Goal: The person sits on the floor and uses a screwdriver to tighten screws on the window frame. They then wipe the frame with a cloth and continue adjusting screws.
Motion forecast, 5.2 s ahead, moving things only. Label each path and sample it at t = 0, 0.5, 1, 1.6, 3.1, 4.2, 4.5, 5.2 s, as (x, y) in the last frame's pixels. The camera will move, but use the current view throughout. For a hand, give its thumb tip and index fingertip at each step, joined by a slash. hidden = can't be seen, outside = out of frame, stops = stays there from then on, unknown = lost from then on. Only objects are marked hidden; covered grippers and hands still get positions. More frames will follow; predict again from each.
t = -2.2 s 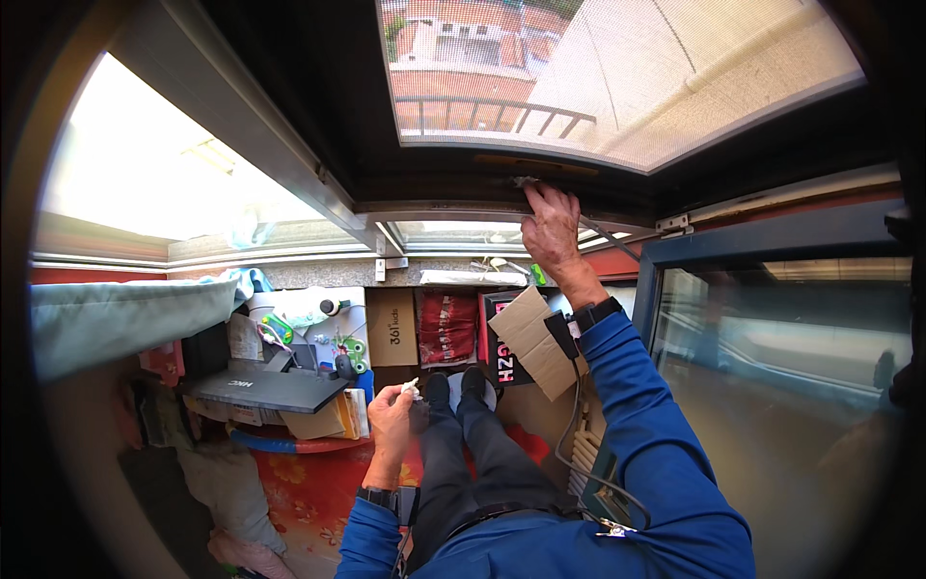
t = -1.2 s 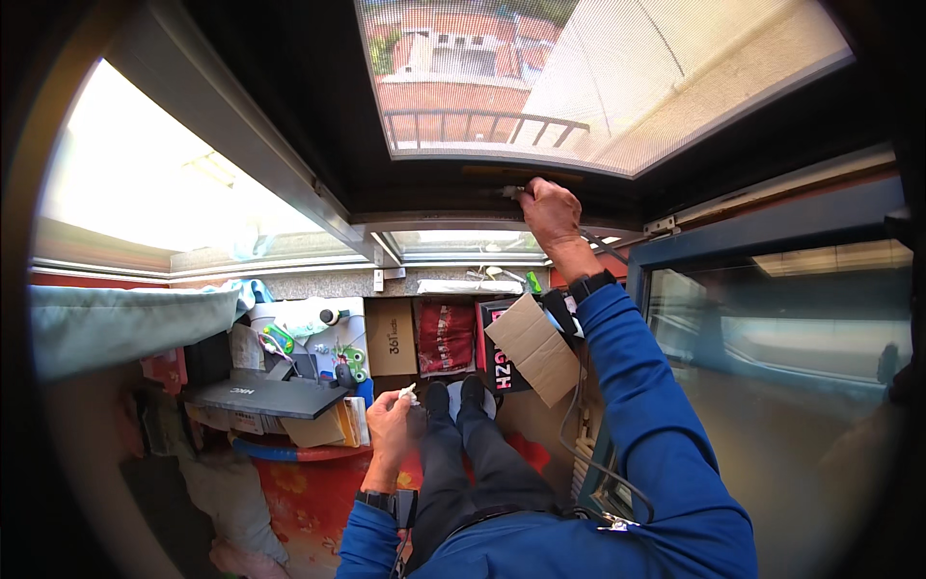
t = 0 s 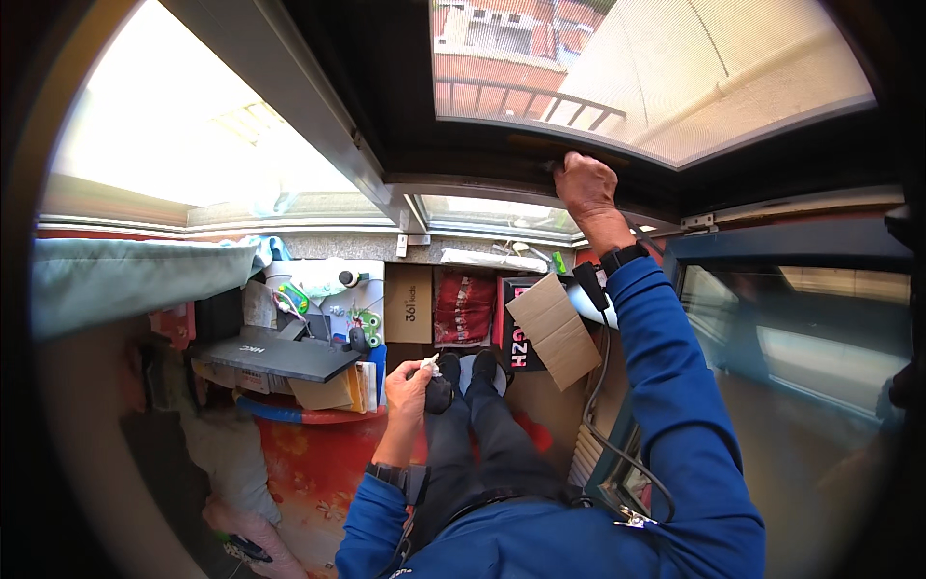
dark grey and yellow cloth: (437, 394) (440, 385) (454, 413) (461, 417) (437, 242) (409, 198) stops
small metal screwdriver: (540, 255) (540, 255) (540, 255) (539, 253) (564, 282) (566, 175) stops
small white tissue piece: (431, 363) (434, 356) (446, 392) (450, 406) (438, 200) (483, 184) stops
left hand: (429, 366)/(429, 363) (431, 359)/(432, 355) (443, 391)/(447, 393) (449, 405)/(451, 404) (432, 205)/(433, 199) (476, 182)/(471, 183) stops
right hand: (561, 165)/(569, 170) (574, 174)/(581, 177) (550, 289)/(554, 285) (549, 259)/(550, 254) (571, 276)/(553, 273) (564, 176)/(567, 180) stops

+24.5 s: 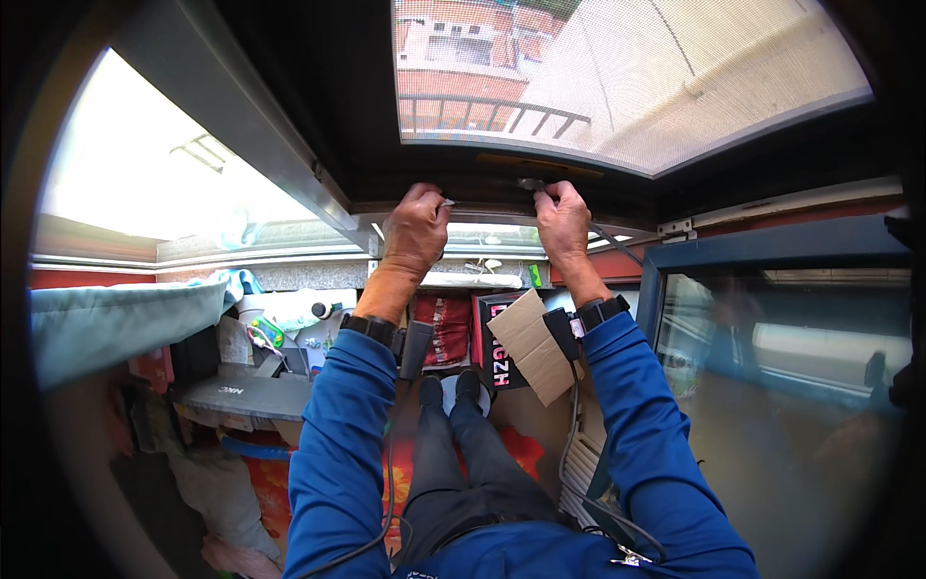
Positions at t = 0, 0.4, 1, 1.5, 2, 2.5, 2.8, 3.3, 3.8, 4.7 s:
small metal screwdriver: (540, 190) (545, 198) (547, 192) (541, 193) (537, 194) (538, 194) (539, 193) (540, 192) (566, 205) (496, 296)
small white tissue piece: (447, 203) (449, 202) (449, 202) (448, 202) (446, 203) (446, 204) (447, 206) (445, 204) (446, 203) (428, 296)
left hand: (444, 205)/(443, 202) (445, 205)/(443, 202) (446, 205)/(442, 203) (445, 206)/(443, 204) (444, 204)/(443, 203) (444, 206)/(441, 204) (444, 207)/(441, 205) (443, 205)/(439, 202) (444, 204)/(441, 203) (423, 298)/(424, 296)
right hand: (541, 192)/(544, 194) (546, 200)/(551, 202) (548, 193)/(553, 196) (543, 197)/(545, 198) (537, 197)/(540, 197) (532, 190)/(534, 189) (529, 188)/(533, 190) (541, 193)/(543, 196) (565, 208)/(571, 209) (496, 300)/(495, 299)

